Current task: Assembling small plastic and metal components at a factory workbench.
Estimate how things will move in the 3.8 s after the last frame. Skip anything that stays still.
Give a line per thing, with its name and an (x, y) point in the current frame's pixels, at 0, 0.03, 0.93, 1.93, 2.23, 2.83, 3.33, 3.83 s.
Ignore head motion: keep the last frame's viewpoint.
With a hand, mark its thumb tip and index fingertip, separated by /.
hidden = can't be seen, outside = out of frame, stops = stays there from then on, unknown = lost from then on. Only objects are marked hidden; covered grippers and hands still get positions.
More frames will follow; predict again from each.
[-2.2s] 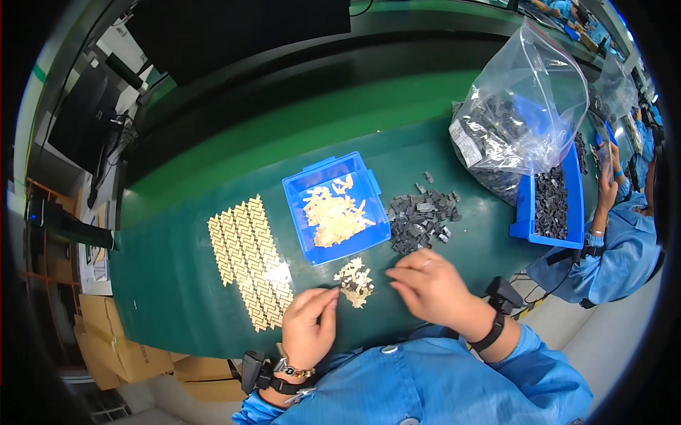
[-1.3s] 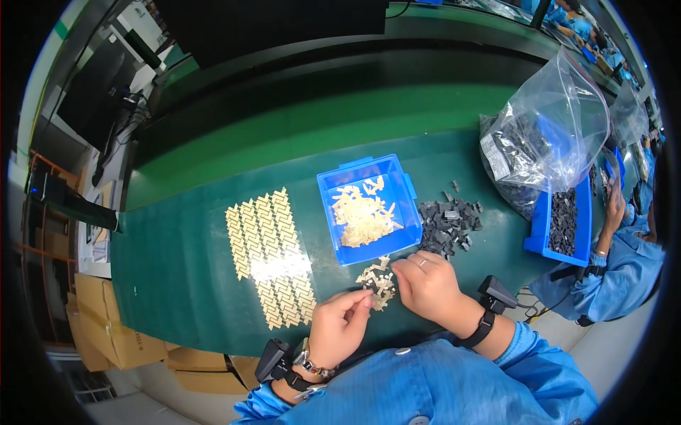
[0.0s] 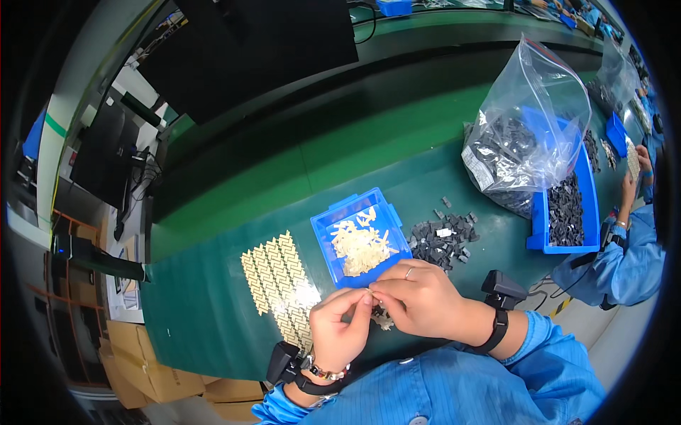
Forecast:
small adhesive metal foil strip: (369, 291) (369, 291) (361, 272) (362, 270) (364, 274) (376, 269) (376, 272) (377, 276)
left hand: (367, 296)/(372, 293) (366, 295)/(371, 293) (355, 279)/(358, 276) (356, 277)/(355, 270) (359, 280)/(360, 275) (367, 277)/(367, 273) (371, 277)/(376, 274) (371, 279)/(372, 277)
right hand: (380, 300)/(377, 291) (380, 299)/(377, 291) (372, 284)/(369, 278) (372, 274)/(369, 273) (376, 278)/(370, 278) (390, 275)/(385, 274) (387, 280)/(383, 280) (392, 280)/(386, 279)

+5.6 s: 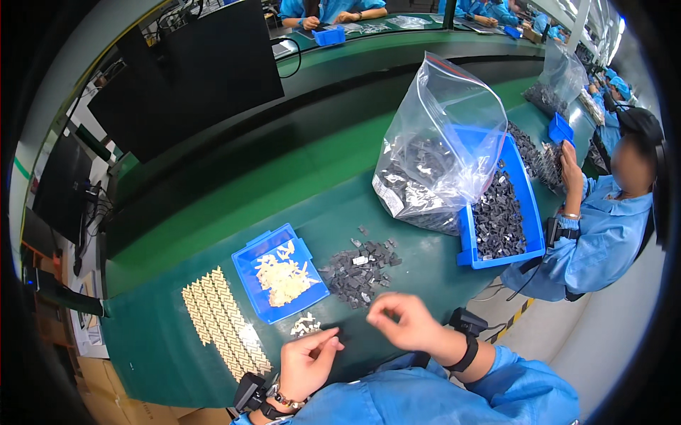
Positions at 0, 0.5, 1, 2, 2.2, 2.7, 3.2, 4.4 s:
small adhesive metal foil strip: (339, 338) (351, 340) (347, 337) (338, 331) (339, 331) (337, 331) (339, 331) (357, 346)
small dark gray plastic housing: hidden hidden (389, 275) (348, 328) (345, 327) (341, 329) (342, 330) (355, 347)
left hand: (336, 341)/(339, 332) (346, 343)/(350, 335) (334, 344)/(337, 336) (324, 340)/(330, 328) (328, 340)/(331, 329) (328, 339)/(331, 328) (329, 338)/(331, 331) (350, 345)/(330, 355)
right hand: (368, 319)/(369, 317) (357, 342)/(358, 340) (392, 280)/(391, 266) (348, 338)/(350, 335) (346, 337)/(347, 333) (343, 337)/(345, 333) (343, 336)/(345, 333) (359, 357)/(345, 342)

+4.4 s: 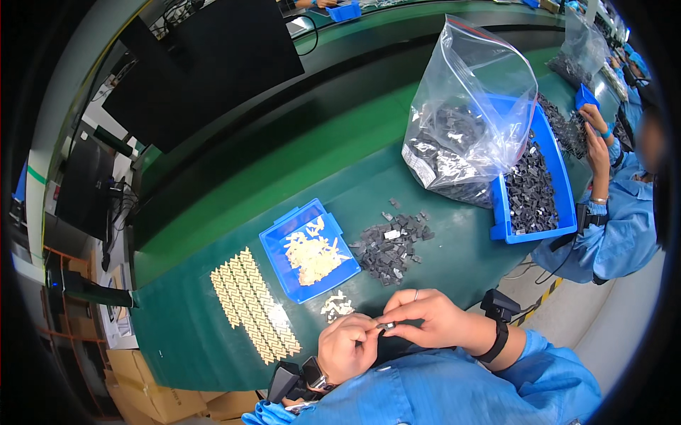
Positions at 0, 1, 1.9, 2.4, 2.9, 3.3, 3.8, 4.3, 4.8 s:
small gold and black foil strip: hidden hidden (351, 314) (342, 322) (341, 325) (335, 319) (333, 314) (323, 295) (324, 295)
left hand: (380, 324)/(360, 334) (320, 325)/(314, 317) (348, 321)/(343, 317) (334, 322)/(345, 325) (330, 326)/(344, 329) (339, 328)/(340, 322) (333, 319)/(334, 315) (320, 303)/(324, 303) (317, 300)/(321, 300)
right hand: (389, 337)/(375, 321) (425, 288)/(423, 279) (370, 311)/(362, 308) (356, 326)/(350, 316) (361, 330)/(350, 322) (350, 325)/(339, 317) (348, 320)/(337, 312) (347, 275)/(334, 272) (331, 294)/(326, 292)

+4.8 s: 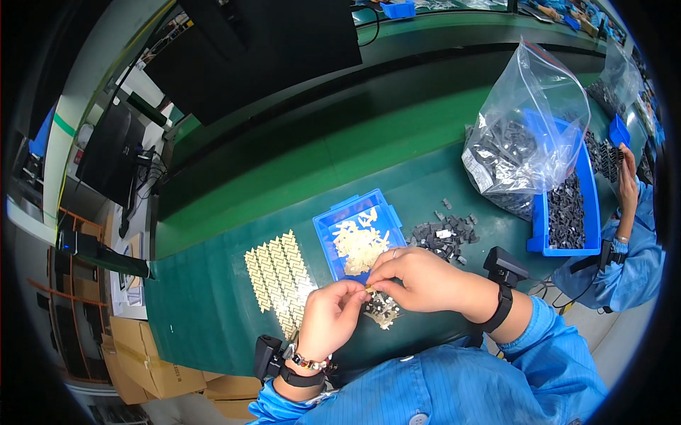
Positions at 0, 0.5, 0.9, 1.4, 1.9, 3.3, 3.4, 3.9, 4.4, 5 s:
small gold and black foil strip: (369, 288) (365, 270) (367, 273) (368, 274) (368, 271) (358, 268) (351, 269) hidden hidden hidden
left hand: (361, 292)/(364, 293) (358, 276)/(357, 275) (363, 281)/(360, 275) (359, 282)/(361, 274) (350, 278)/(353, 277) (348, 277)/(349, 272) (346, 275)/(345, 269) (367, 287)/(380, 290) (425, 308)/(414, 313) outside
right hand: (379, 287)/(374, 285) (372, 269)/(366, 269) (369, 273)/(363, 273) (370, 275)/(365, 278) (376, 274)/(370, 274) (372, 272)/(363, 270) (375, 263)/(366, 258) (397, 304)/(385, 292) (433, 322)/(428, 316) (469, 243)/(477, 213)

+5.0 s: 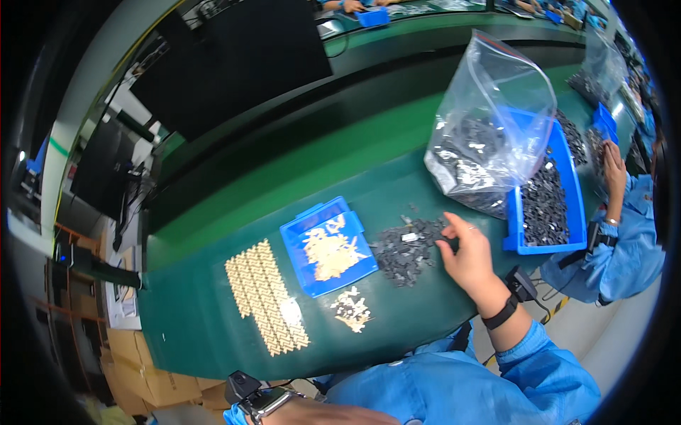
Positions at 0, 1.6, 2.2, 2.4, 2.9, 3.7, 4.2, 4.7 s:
left hand: outside (332, 314)/(342, 317) (335, 313)/(339, 321) (334, 314)/(337, 321) (337, 314)/(338, 321) stops
right hand: (441, 246)/(446, 215) (363, 314)/(355, 309) (359, 313)/(351, 311) (357, 314)/(349, 312) (357, 311)/(347, 311) (358, 310)/(348, 310) (362, 305)/(354, 303) (356, 340)/(347, 320)

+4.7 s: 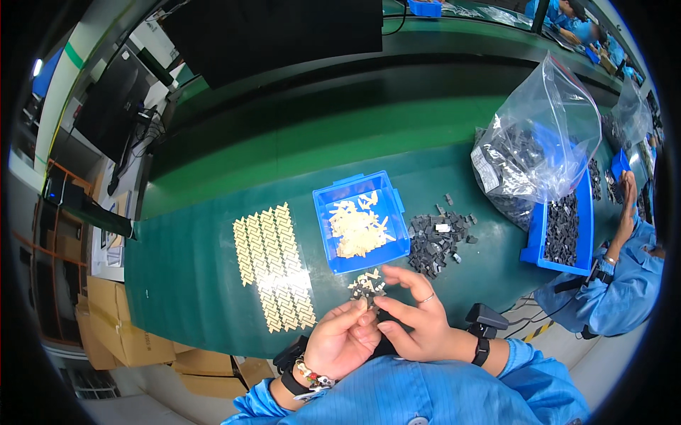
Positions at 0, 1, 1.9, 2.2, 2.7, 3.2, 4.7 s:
small foil strip with cream backing: hidden hidden hidden hidden hidden (366, 284) (349, 265)
left hand: (356, 299)/(366, 303) (391, 323)/(393, 331) (359, 289)/(386, 289) (301, 291)/(317, 285) (335, 306)/(339, 298) (359, 299)/(358, 287) (345, 276)/(337, 267)
right hand: (379, 325)/(375, 303) (405, 346)/(401, 337) (558, 241)/(565, 235) (474, 276)/(479, 263) (387, 289)/(380, 274) (382, 291)/(380, 281) (367, 283)/(361, 265)

